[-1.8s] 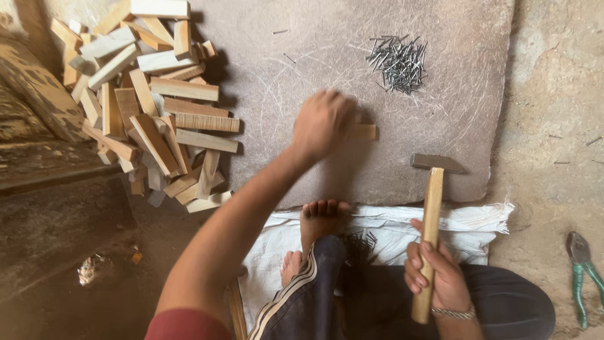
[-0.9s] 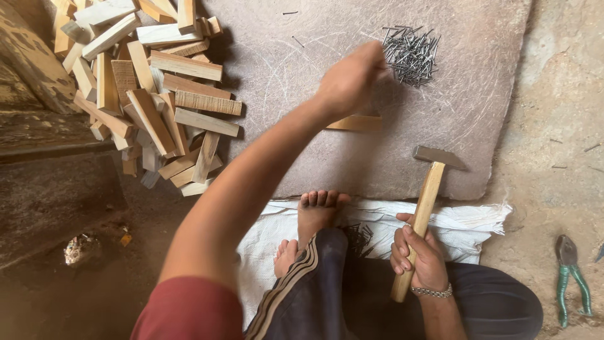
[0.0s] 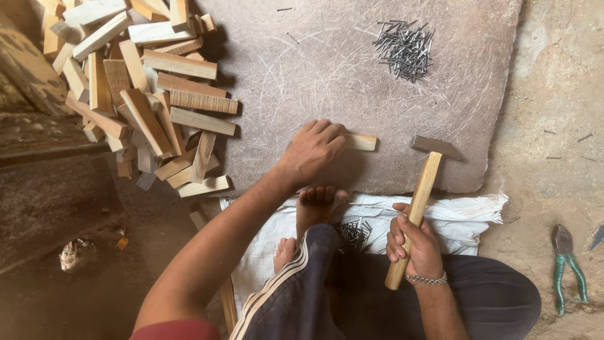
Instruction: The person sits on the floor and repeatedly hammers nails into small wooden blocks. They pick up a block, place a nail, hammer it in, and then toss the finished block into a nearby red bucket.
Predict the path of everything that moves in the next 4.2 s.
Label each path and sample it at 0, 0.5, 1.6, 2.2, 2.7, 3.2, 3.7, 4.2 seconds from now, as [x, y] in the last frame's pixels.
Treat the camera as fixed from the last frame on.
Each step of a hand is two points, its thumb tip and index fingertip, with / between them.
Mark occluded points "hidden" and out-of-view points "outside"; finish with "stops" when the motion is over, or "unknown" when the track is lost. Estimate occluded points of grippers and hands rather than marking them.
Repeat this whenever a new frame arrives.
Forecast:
wooden-handled hammer: [422, 196] [423, 196] [426, 202] [421, 171] [469, 198] [409, 173] [431, 184] [435, 184]
pale yellow wooden block: [349, 142] [351, 119] [343, 120] [344, 120] [345, 121] [347, 118] [368, 112] [370, 113]
left hand: [336, 149]/[340, 140] [353, 128]/[351, 124] [370, 115]/[371, 110] [371, 118]/[370, 88] [367, 122]/[362, 80] [364, 123]/[371, 90] [335, 104]/[321, 106] [360, 116]/[364, 101]
right hand: [403, 216]/[394, 209] [403, 216]/[394, 207] [428, 227]/[417, 201] [401, 220]/[430, 197] [416, 237]/[460, 221] [389, 216]/[416, 193] [408, 213]/[438, 189] [409, 212]/[442, 188]

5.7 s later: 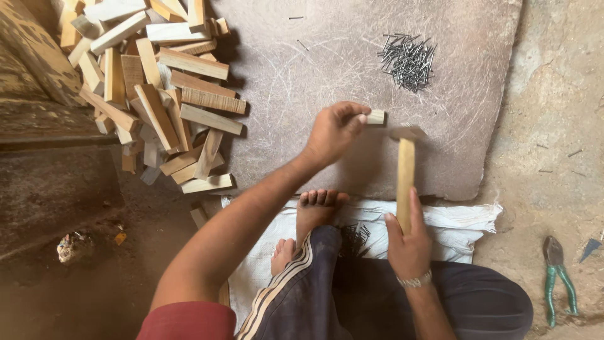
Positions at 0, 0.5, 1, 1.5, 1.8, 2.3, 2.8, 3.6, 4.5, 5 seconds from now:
wooden-handled hammer: [405, 184] [423, 201] [421, 204] [415, 198] [429, 168] [469, 161] [413, 198] [417, 168] [420, 192] [417, 189]
pale yellow wooden block: [363, 117] [350, 109] [349, 111] [348, 109] [351, 112] [352, 112] [356, 108] hidden hidden hidden
rough saw-marked wooden block: [213, 101] [213, 101] [213, 101] [213, 101] [213, 101] [213, 101] [213, 101] [213, 101] [209, 89] [335, 108]
left hand: [364, 118]/[369, 112] [374, 103]/[380, 96] [374, 105]/[380, 100] [377, 109]/[381, 102] [377, 113]/[374, 74] [372, 114]/[367, 67] [371, 109]/[377, 73] outside [235, 108]/[244, 91] [314, 113]/[313, 87]
right hand: [387, 214]/[415, 190] [424, 227]/[426, 196] [428, 233]/[419, 207] [405, 231]/[424, 203] [402, 219]/[431, 193] [420, 219]/[467, 195] [399, 234]/[420, 209] [410, 198]/[406, 183] [413, 217]/[404, 199] [411, 215]/[403, 196]

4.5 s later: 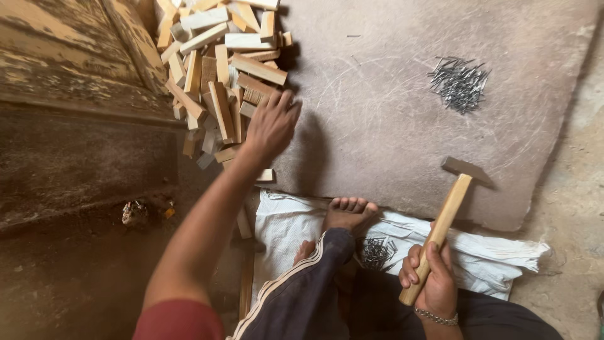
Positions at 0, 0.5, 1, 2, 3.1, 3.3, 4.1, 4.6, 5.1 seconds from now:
wooden-handled hammer: [445, 219] [443, 216] [442, 214] [440, 204] [420, 220] [420, 221] [397, 169] [406, 167] [430, 215]
rough saw-marked wooden block: [265, 100] [372, 129] [374, 127] [372, 122] [355, 129] [355, 129] [354, 131] [355, 128] [367, 121]
left hand: [284, 118]/[294, 105] [350, 129]/[352, 108] [365, 135]/[355, 110] [424, 70]/[416, 69] [377, 123]/[380, 120] [377, 123]/[380, 119] [382, 130]/[372, 94] [368, 128]/[367, 95] [375, 131]/[376, 114]
right hand: [435, 242]/[429, 224] [434, 240]/[429, 221] [430, 239]/[426, 219] [421, 237]/[424, 222] [415, 246]/[411, 226] [420, 250]/[414, 227] [384, 213]/[406, 186] [387, 214]/[407, 193] [408, 252]/[436, 232]

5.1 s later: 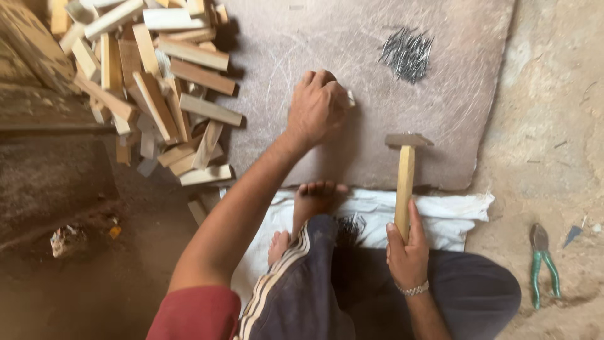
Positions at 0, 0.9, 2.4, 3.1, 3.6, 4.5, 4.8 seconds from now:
wooden-handled hammer: [404, 187] [405, 186] [406, 186] [408, 182] [409, 182] [412, 144] [409, 144]
rough saw-marked wooden block: [332, 100] [353, 113] [349, 107] stops
left hand: [343, 110]/[342, 93] [350, 118]/[350, 99] [369, 109]/[373, 106] [373, 99]/[378, 93] [374, 102]/[380, 96] [376, 107]/[374, 66] [375, 109]/[371, 63]
right hand: [389, 226]/[411, 202] [390, 219]/[411, 194] [391, 220]/[413, 194] [395, 217]/[415, 191] [395, 216]/[415, 191] [401, 194]/[424, 168] [392, 194]/[418, 168]

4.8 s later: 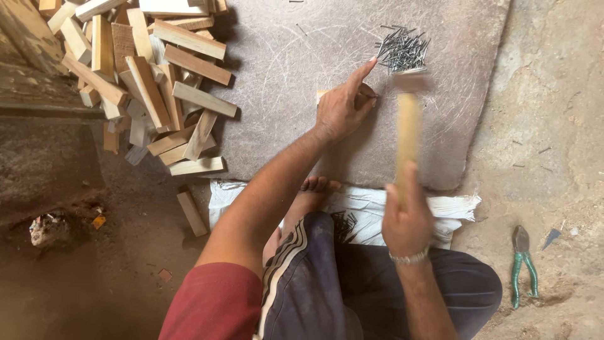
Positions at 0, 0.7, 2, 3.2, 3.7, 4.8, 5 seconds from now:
wooden-handled hammer: [408, 137] [403, 158] [401, 180] [397, 182] [400, 181] [367, 177] [370, 168]
orange-brown wooden block: [197, 65] [197, 65] [197, 65] [346, 100] [322, 106] [327, 105] [327, 105]
left hand: [372, 103]/[372, 58] [359, 99]/[374, 61] [297, 111]/[305, 107] [320, 84]/[331, 59] [302, 107]/[300, 96] [333, 87]/[335, 84] [337, 101]/[338, 98]
right hand: [389, 186]/[415, 160] [389, 195]/[413, 171] [392, 209]/[402, 186] [391, 207]/[401, 184] [392, 208]/[402, 185] [361, 211]/[377, 184] [362, 203]/[377, 176]

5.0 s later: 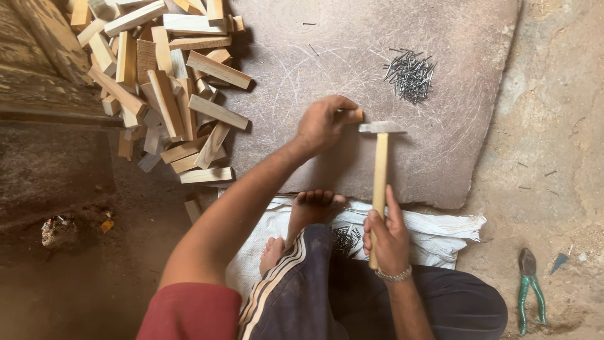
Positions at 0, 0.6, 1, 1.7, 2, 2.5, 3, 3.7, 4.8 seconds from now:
wooden-handled hammer: [380, 179] [399, 205] [398, 205] [380, 156] [419, 151] [428, 158] [405, 193] [408, 195] [393, 196]
left hand: [350, 114]/[351, 111] [361, 111]/[364, 107] [363, 113]/[364, 108] [364, 116]/[360, 79] [362, 118]/[359, 78] [355, 122]/[353, 78] [355, 121]/[357, 111] [342, 124]/[340, 104] [373, 82]/[368, 80]
right hand: [372, 213]/[388, 188] [401, 235]/[398, 208] [397, 234]/[400, 205] [373, 196]/[393, 169] [388, 205]/[416, 183] [390, 206]/[420, 185] [389, 229]/[413, 206] [389, 229]/[411, 205] [381, 227]/[403, 203]

